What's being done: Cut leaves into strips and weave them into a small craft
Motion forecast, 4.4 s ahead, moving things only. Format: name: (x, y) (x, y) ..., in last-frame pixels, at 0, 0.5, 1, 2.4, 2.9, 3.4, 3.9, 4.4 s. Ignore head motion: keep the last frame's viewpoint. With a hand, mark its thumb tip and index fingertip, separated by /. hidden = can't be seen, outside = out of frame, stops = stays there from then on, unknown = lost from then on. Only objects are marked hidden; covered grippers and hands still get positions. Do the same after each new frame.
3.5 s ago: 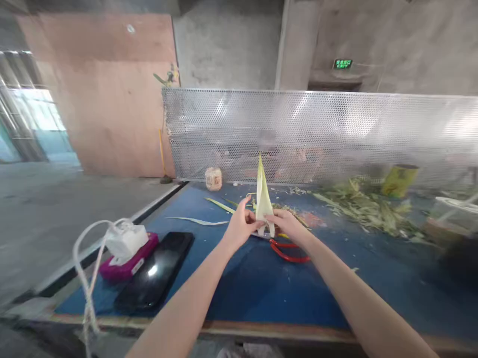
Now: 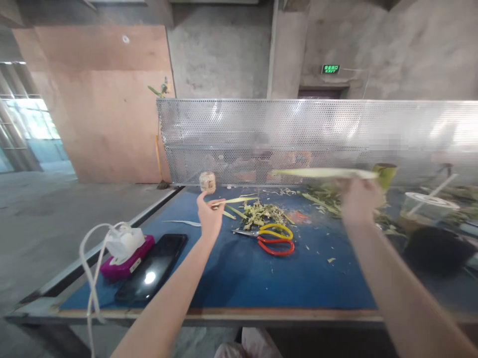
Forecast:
wide pale green leaf: (327, 173) (280, 202) (284, 196) (286, 197) (280, 244) (281, 269) (281, 273) (277, 270)
narrow green leaf strip: (235, 200) (229, 202) (225, 203) stops
right hand: (359, 172)/(351, 175) (300, 196)/(296, 199) (307, 195)/(305, 197) (307, 197)/(305, 199) (289, 199)/(288, 204) (275, 222)/(275, 223) (266, 229)/(267, 230) (266, 231)/(265, 232)

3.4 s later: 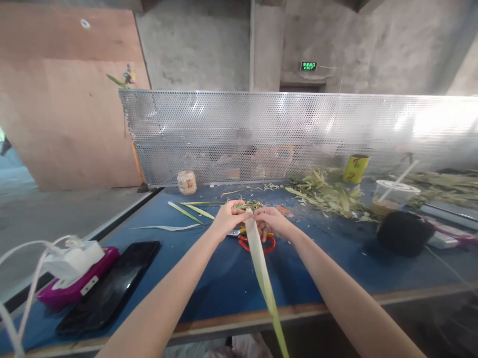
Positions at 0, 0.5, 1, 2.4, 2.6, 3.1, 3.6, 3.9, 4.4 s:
wide pale green leaf: (261, 268) (261, 273) (256, 271) (247, 271) (248, 265) (248, 264) (248, 266) (247, 267) (242, 266)
left hand: (254, 213)/(246, 202) (247, 222)/(240, 208) (243, 219)/(237, 204) (244, 221)/(239, 206) (244, 221)/(239, 207) (244, 223)/(239, 206) stops
right hand: (253, 219)/(254, 221) (244, 228)/(246, 229) (244, 230)/(244, 231) (243, 220)/(248, 225) (243, 220)/(247, 226) (244, 223)/(247, 228) (243, 224)/(250, 229) stops

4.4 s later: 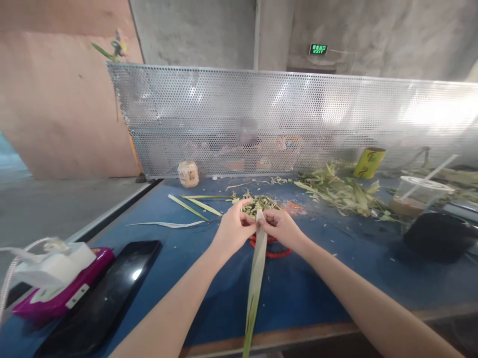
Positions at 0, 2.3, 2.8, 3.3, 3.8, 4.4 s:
wide pale green leaf: (257, 273) (281, 220) (289, 234) (289, 236) (287, 240) (290, 244)
thin pale leaf strip: hidden (172, 222) (155, 224) stops
left hand: (257, 226)/(252, 200) (157, 208)/(125, 199) (262, 218)/(248, 191) (259, 221)/(249, 197) stops
right hand: (259, 222)/(267, 228) (257, 209)/(261, 217) (259, 213)/(258, 223) (261, 218)/(261, 225) (261, 216)/(261, 222) (265, 219)/(270, 226)

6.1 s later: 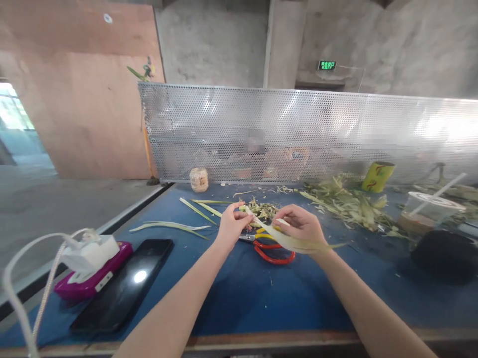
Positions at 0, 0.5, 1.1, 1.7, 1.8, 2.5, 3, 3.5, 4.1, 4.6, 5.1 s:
wide pale green leaf: (288, 242) (269, 235) (244, 245) (255, 253) (258, 253) (260, 257) (254, 260) (262, 256) (262, 258) (262, 252) (273, 241)
thin pale leaf strip: (169, 224) (169, 224) (169, 224) (169, 224) (169, 224) (169, 224) (169, 224) (169, 224) (167, 222) (201, 184) (268, 238)
left hand: (255, 216)/(245, 204) (241, 211)/(233, 202) (241, 203)/(233, 193) (252, 210)/(246, 194) (253, 212)/(247, 197) (255, 212)/(249, 198) (253, 212)/(245, 196) (173, 215)/(183, 198) (145, 218)/(152, 201) (198, 146)/(191, 120) (262, 182)/(261, 163)

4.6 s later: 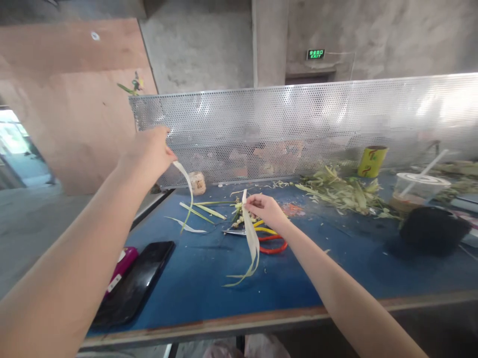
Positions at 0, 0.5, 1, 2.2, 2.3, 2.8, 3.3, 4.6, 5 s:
wide pale green leaf: (252, 244) (258, 232) (259, 233) (260, 239) (261, 239) (260, 242) (253, 246) (257, 260) (256, 254)
thin pale leaf strip: (186, 227) (186, 227) (186, 227) (202, 201) (213, 203) (239, 200) (241, 209) (258, 263) (256, 257)
thin pale leaf strip: (190, 187) (253, 230) (257, 233) (258, 240) (259, 240) (258, 243) (247, 246) (254, 261) (252, 255)
left hand: (183, 153)/(175, 130) (243, 180)/(243, 163) (249, 185)/(247, 165) (209, 196)/(209, 177) (216, 188)/(212, 167) (233, 182)/(230, 163) (228, 187)/(216, 174) (236, 200)/(228, 185) (241, 200)/(234, 182)
right hand: (244, 206)/(247, 207) (250, 198)/(253, 200) (250, 199)/(255, 200) (246, 204)/(247, 203) (246, 204)/(247, 203) (245, 205)/(249, 206) (245, 211)/(240, 214) (238, 210)/(241, 211) (245, 203)/(246, 203)

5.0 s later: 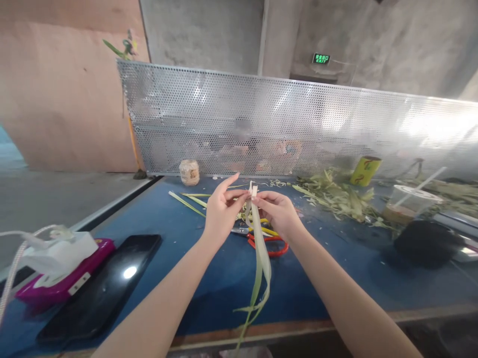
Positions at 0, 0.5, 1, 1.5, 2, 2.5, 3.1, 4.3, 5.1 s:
wide pale green leaf: (262, 259) (262, 260) (265, 252) (275, 251) (269, 254) (255, 252) (272, 238) (272, 227) (276, 212)
thin pale leaf strip: (258, 261) (257, 262) (262, 254) (271, 254) (265, 256) (251, 253) (276, 245) (278, 229) (279, 214)
thin pale leaf strip: (261, 261) (261, 262) (265, 254) (274, 253) (268, 256) (254, 254) (272, 240) (272, 229) (276, 213)
left hand: (249, 195)/(240, 175) (248, 196)/(238, 181) (254, 197)/(243, 185) (257, 199)/(245, 185) (260, 201)/(246, 182) (257, 201)/(246, 184) (274, 217)/(268, 196) (281, 226)/(284, 209) (274, 217)/(274, 203)
right hand: (253, 199)/(253, 200) (252, 204)/(253, 202) (257, 198)/(256, 199) (262, 197)/(258, 197) (264, 197)/(259, 189) (259, 195)/(252, 190) (278, 182)/(273, 181) (283, 180)/(277, 179) (307, 170)/(302, 168)

